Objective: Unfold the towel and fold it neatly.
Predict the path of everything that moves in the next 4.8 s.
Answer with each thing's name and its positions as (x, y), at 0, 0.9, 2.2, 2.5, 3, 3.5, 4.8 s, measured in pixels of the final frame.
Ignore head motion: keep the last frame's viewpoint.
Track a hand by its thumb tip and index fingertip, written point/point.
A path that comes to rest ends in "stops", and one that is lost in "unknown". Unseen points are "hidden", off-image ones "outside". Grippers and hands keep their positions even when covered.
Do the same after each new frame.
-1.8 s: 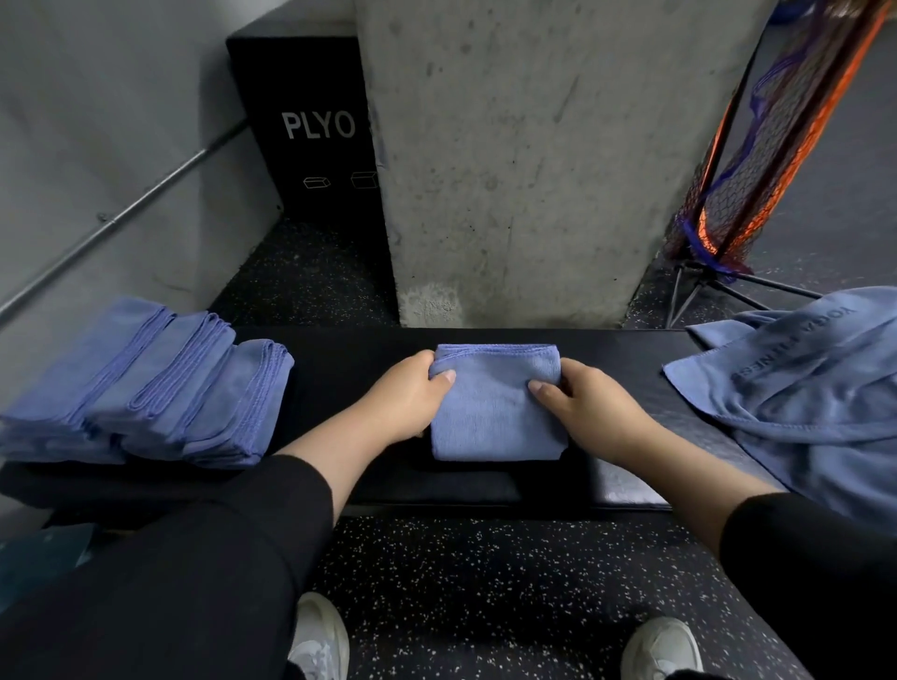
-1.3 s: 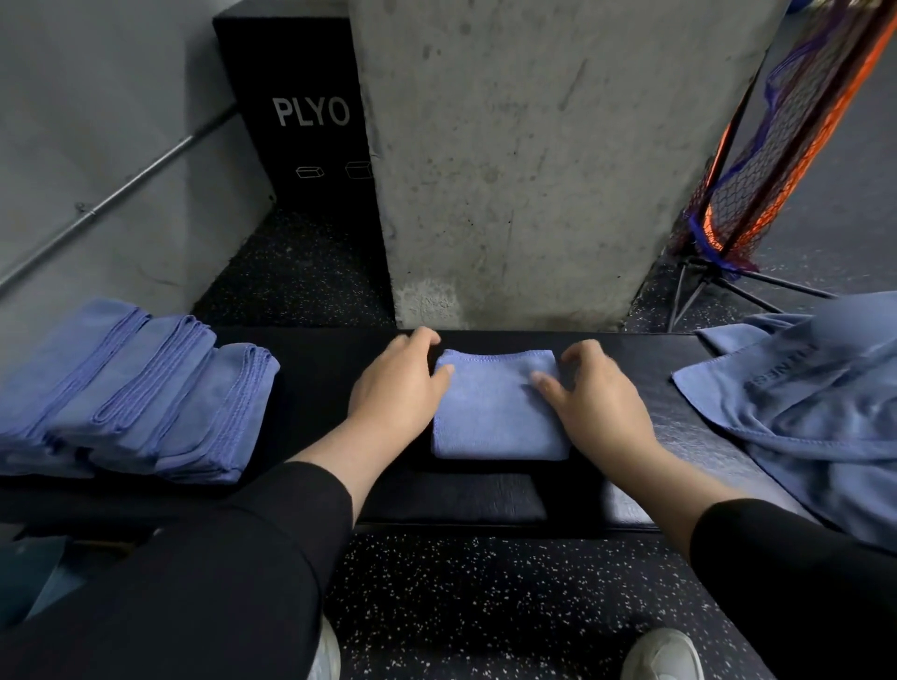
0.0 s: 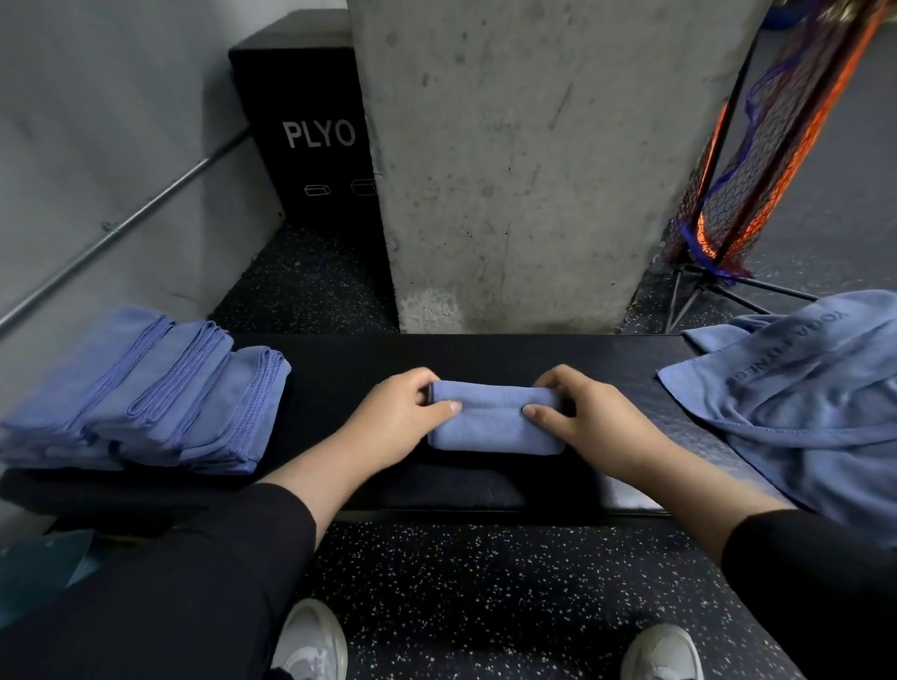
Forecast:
blue microfiber towel: (496, 418) (475, 386) (214, 360) (220, 373) stops
blue microfiber towel: (796, 372) (796, 372) (796, 372) (796, 372) (796, 372) (796, 372) (866, 394)
left hand: (458, 403)/(440, 407) (439, 395)/(438, 367) (179, 403)/(155, 407) (196, 410)/(190, 393) (195, 420)/(198, 430) (256, 324)/(286, 320) (615, 383)/(611, 395)
right hand: (527, 408)/(540, 397) (504, 393)/(517, 366) (241, 315)/(245, 326) (226, 338)/(245, 343) (238, 358)/(231, 338) (360, 338)/(352, 318) (761, 381)/(772, 380)

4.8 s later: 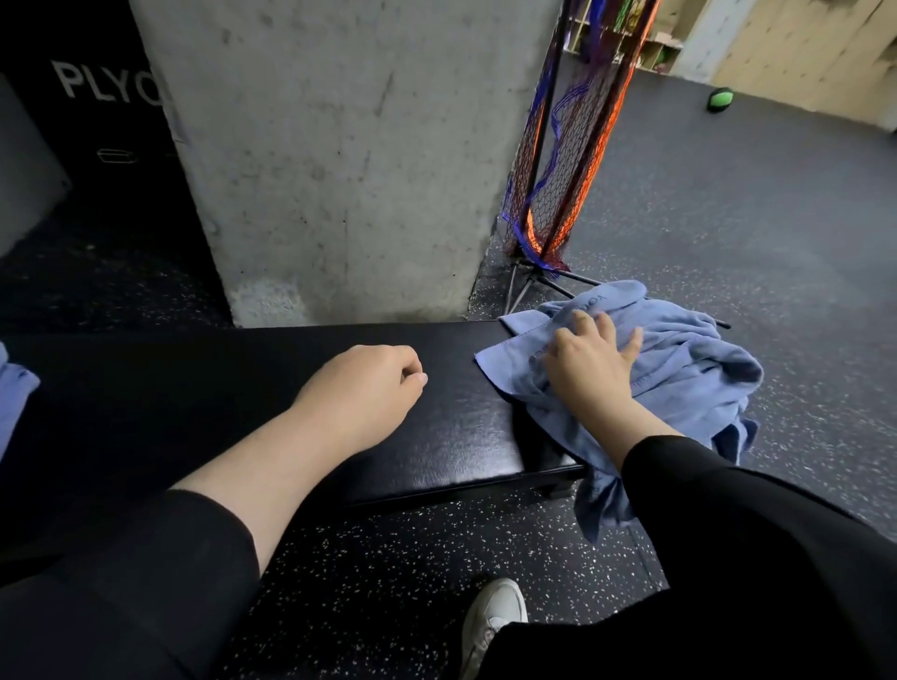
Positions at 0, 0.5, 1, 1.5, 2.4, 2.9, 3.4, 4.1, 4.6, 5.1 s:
blue microfiber towel: (617, 362) (620, 358) (489, 396) (365, 416) (318, 415) (358, 426) (353, 420) (355, 422) (341, 419) (333, 424)
left hand: (417, 368)/(417, 380) (417, 353)/(417, 365) (297, 322)/(313, 339) (214, 304)/(247, 320) (95, 295)/(70, 318) (255, 413)/(243, 416) (221, 411)/(242, 382) (248, 390)/(254, 364) (208, 374)/(216, 372) (251, 392)/(237, 378)
right hand: (551, 357)/(559, 356) (504, 307)/(515, 319) (287, 363)/(282, 365) (235, 363)/(224, 329) (362, 297)/(382, 320) (363, 369)/(367, 383) (391, 336)/(391, 333) (399, 348)/(394, 320) (425, 336)/(406, 333) (411, 353)/(402, 337)

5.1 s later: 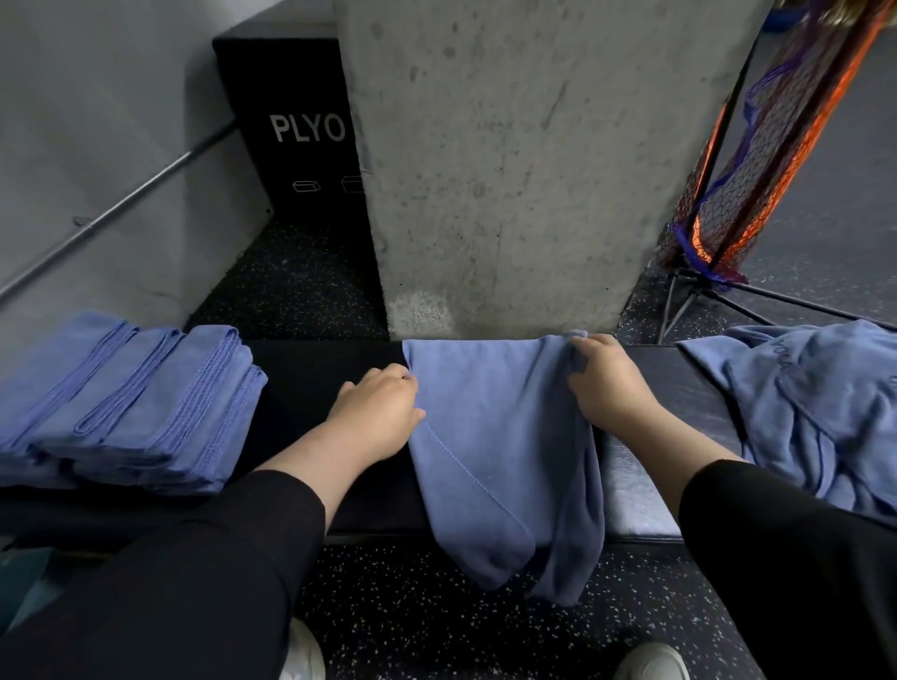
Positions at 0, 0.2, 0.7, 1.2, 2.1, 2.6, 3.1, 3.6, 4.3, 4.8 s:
blue microfiber towel: (505, 449) (504, 448) (500, 429) (499, 409) (492, 409) (483, 437) (486, 456) (488, 431) (497, 476) (492, 449)
left hand: (425, 406)/(411, 390) (424, 389)/(393, 374) (407, 375)/(406, 349) (471, 408)/(491, 368) (381, 453)/(355, 445) (369, 474)/(348, 496) (382, 422)/(368, 449) (437, 391)/(427, 410) (443, 415)/(415, 442) (426, 374)/(448, 355)
right hand: (581, 379)/(568, 360) (567, 385)/(582, 351) (569, 370)/(585, 336) (546, 442)/(527, 434) (607, 470)/(613, 458) (600, 478)/(635, 487) (579, 409)/(607, 435) (540, 389)/(556, 408) (569, 384)/(594, 409) (512, 411)/(517, 400)

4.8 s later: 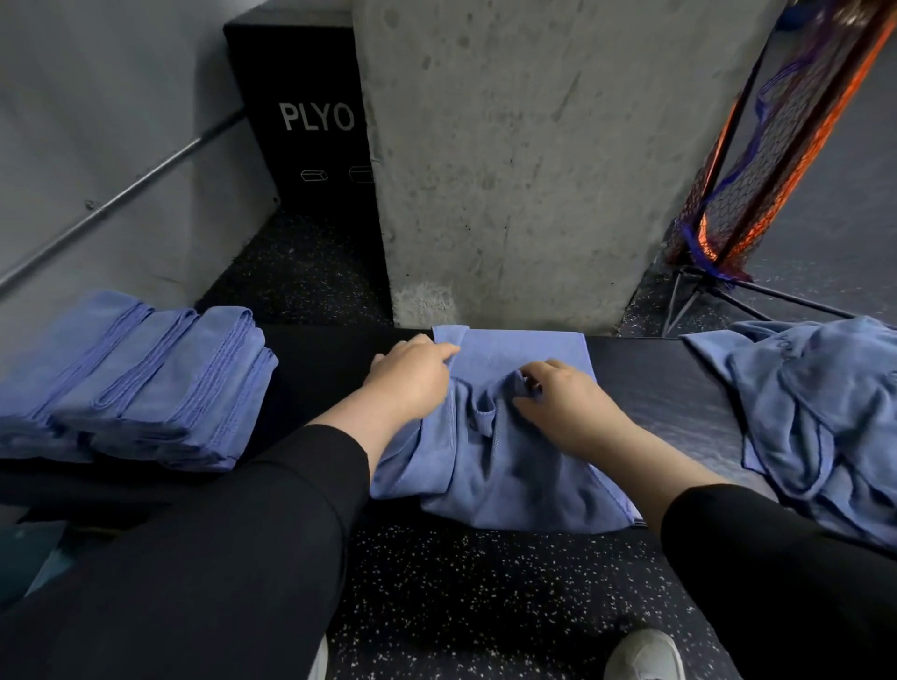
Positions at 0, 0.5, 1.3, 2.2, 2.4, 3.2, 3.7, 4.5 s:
blue microfiber towel: (498, 435) (494, 433) (495, 429) (491, 435) (487, 453) (491, 437) (487, 451) (490, 436)
left hand: (434, 359)/(456, 342) (408, 353)/(413, 362) (409, 321)/(411, 335) (427, 406)/(406, 412) (410, 449)/(383, 448) (399, 345)/(388, 365) (382, 409)/(362, 426) (395, 319)/(393, 330)
right hand: (518, 397)/(522, 388) (519, 392)/(543, 404) (518, 393)/(537, 409) (567, 383)/(581, 405) (573, 427)/(600, 453) (583, 349)/(584, 375) (598, 420)/(598, 446) (604, 333)/(604, 345)

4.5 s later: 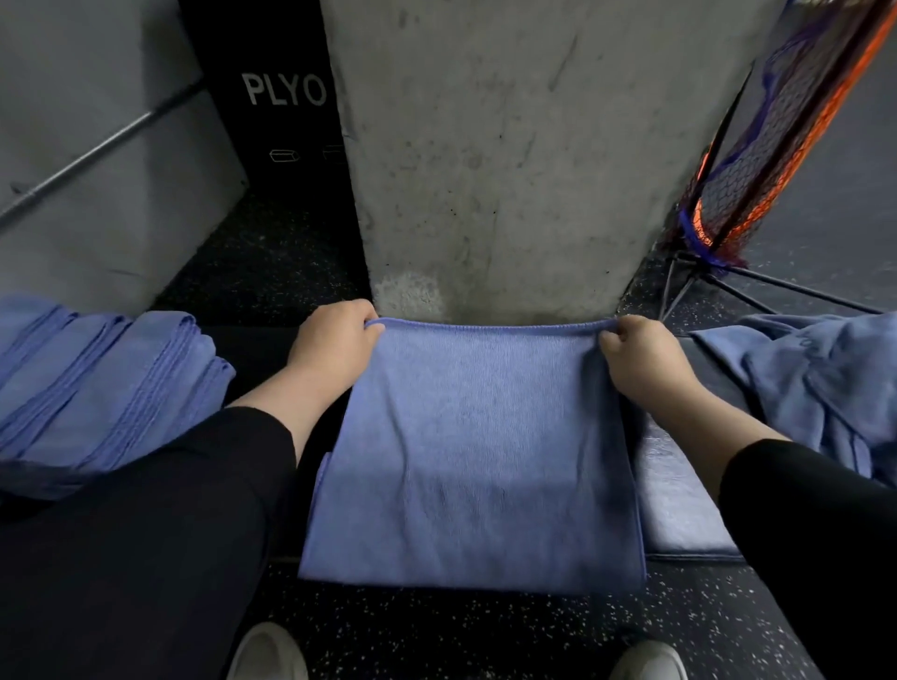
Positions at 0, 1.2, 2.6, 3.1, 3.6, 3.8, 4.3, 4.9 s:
blue microfiber towel: (484, 451) (485, 446) (496, 428) (486, 453) (486, 432) (483, 431) (490, 436) (497, 414)
left hand: (372, 320)/(370, 332) (254, 225)/(265, 253) (347, 273)/(327, 244) (414, 401)/(421, 362) (417, 377)/(415, 326) (403, 388)/(401, 348) (381, 478)/(388, 419) (425, 479)/(428, 467)
right hand: (610, 333)/(609, 346) (689, 268)/(736, 275) (607, 252)/(642, 222) (527, 419)/(537, 367) (531, 379)/(546, 338) (531, 384)/(543, 342) (590, 535)/(570, 489) (622, 446)/(620, 453)

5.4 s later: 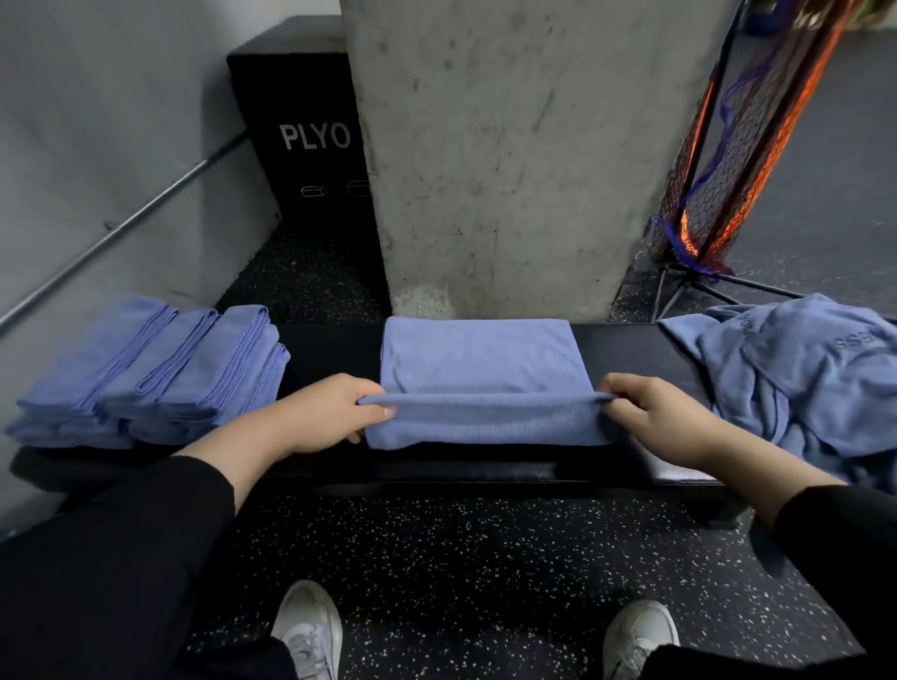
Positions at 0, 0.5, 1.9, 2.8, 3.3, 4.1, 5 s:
blue microfiber towel: (488, 388) (487, 411) (481, 400) (480, 397) (490, 398) (474, 392) (468, 372)
left hand: (392, 409)/(375, 428) (381, 370)/(376, 388) (396, 384)/(364, 375) (368, 339)/(353, 332) (449, 379)/(421, 364) (448, 394)/(449, 354) (440, 415)/(447, 415)
right hand: (611, 407)/(611, 420) (589, 358)/(597, 377) (515, 381)/(513, 372) (521, 384)/(520, 370) (524, 392)/(530, 385) (531, 478)/(526, 446) (520, 410)/(526, 399)

